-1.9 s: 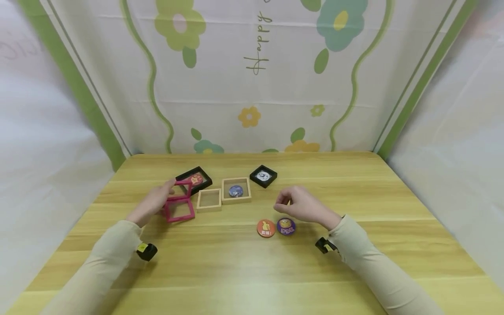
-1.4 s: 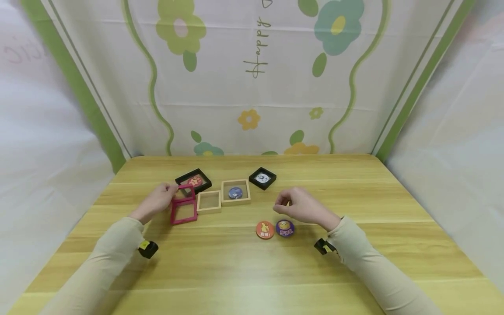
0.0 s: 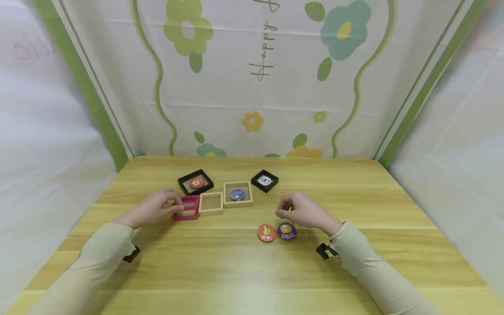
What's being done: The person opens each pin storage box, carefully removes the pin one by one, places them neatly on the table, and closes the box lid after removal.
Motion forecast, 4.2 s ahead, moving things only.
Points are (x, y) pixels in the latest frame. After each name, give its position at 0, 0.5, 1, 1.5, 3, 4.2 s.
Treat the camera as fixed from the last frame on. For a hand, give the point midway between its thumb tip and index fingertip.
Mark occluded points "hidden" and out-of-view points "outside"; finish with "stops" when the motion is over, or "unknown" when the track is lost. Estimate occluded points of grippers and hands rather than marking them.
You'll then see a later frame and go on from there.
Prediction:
left hand: (180, 212) (182, 216) (181, 216) (181, 217) (206, 194) (202, 197)
right hand: (278, 216) (278, 217) (277, 218) (277, 217) (278, 164) (260, 181)

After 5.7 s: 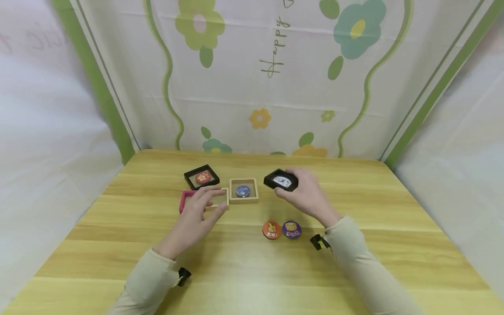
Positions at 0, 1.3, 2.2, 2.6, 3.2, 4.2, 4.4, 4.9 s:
small black pin storage box: (281, 181) (247, 220) (242, 209) (244, 211) (243, 211) (240, 215) (243, 215) (245, 216)
white round pin: (282, 182) (248, 220) (242, 208) hidden hidden hidden (241, 217) (245, 215)
left hand: (226, 200) (244, 219) (241, 210) (244, 214) (244, 214) (238, 207) stops
right hand: (280, 181) (245, 221) (246, 206) (247, 208) (246, 208) (243, 214) (245, 212) (249, 207)

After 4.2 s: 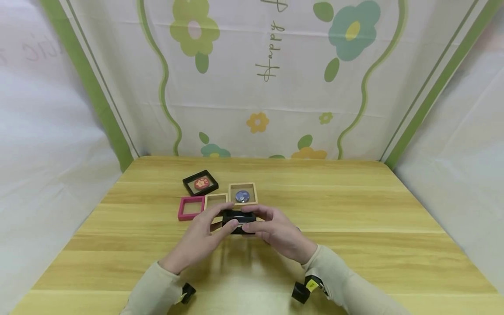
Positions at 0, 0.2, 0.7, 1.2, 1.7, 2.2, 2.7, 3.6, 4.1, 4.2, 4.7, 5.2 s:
small black pin storage box: (239, 222) (241, 222) (243, 223) (246, 221) (247, 221) (245, 224) (246, 225) (270, 215) (282, 207) (284, 205) (287, 201) (287, 201)
white round pin: hidden (240, 224) (243, 222) (246, 223) (247, 225) (244, 228) (238, 221) (232, 214) (239, 217) (240, 216) (250, 225) (252, 230)
left hand: (236, 214) (237, 216) (238, 217) (237, 220) (241, 225) (241, 232) (236, 228) (232, 214) (237, 214) (238, 215) (246, 224) (248, 231)
right hand: (242, 221) (243, 219) (247, 214) (250, 207) (251, 207) (248, 211) (248, 212) (274, 204) (288, 196) (290, 194) (294, 191) (294, 191)

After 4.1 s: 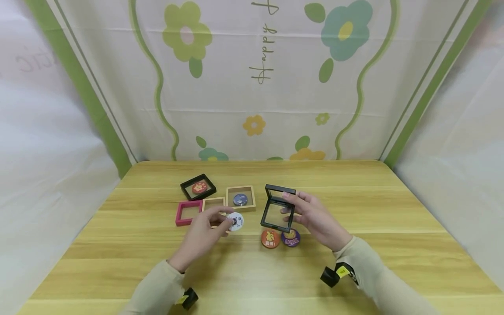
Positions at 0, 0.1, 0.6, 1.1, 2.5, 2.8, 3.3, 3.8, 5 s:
small black pin storage box: (278, 210) (280, 208) (283, 204) (283, 204) (283, 203) (284, 203) (285, 200) (288, 187) (271, 187)
white round pin: (235, 221) (236, 221) (246, 229) (249, 234) (252, 239) stops
left hand: (233, 219) (235, 220) (244, 228) (245, 235) (240, 231) (228, 211) (220, 210) (220, 212) (217, 214)
right hand: (284, 199) (286, 197) (290, 193) (290, 193) (291, 192) (291, 192) (293, 191) (294, 178) (267, 179)

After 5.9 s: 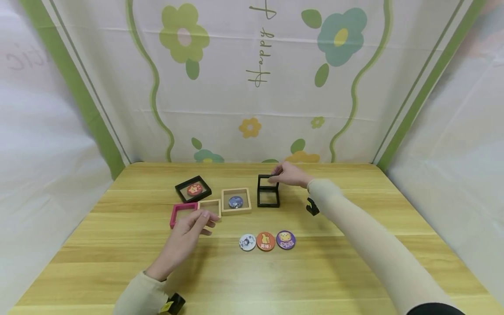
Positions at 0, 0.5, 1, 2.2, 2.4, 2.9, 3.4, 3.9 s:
right hand: (270, 179) (274, 179) (275, 187) (273, 205) stops

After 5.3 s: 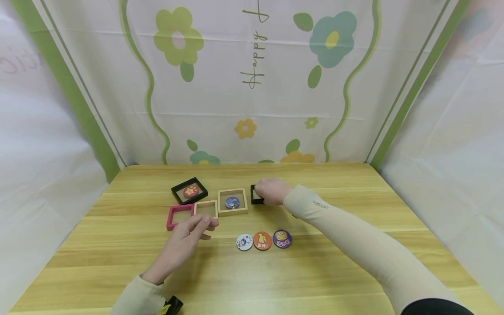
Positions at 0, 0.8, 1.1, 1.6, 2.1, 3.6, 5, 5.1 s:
large beige box with blue pin: (232, 202) (232, 202) (232, 202) (233, 202) (232, 202) (233, 201) (248, 186) (249, 187)
right hand: (265, 199) (239, 198) (235, 202) (235, 202) (236, 203) (237, 203) (254, 187) (255, 188)

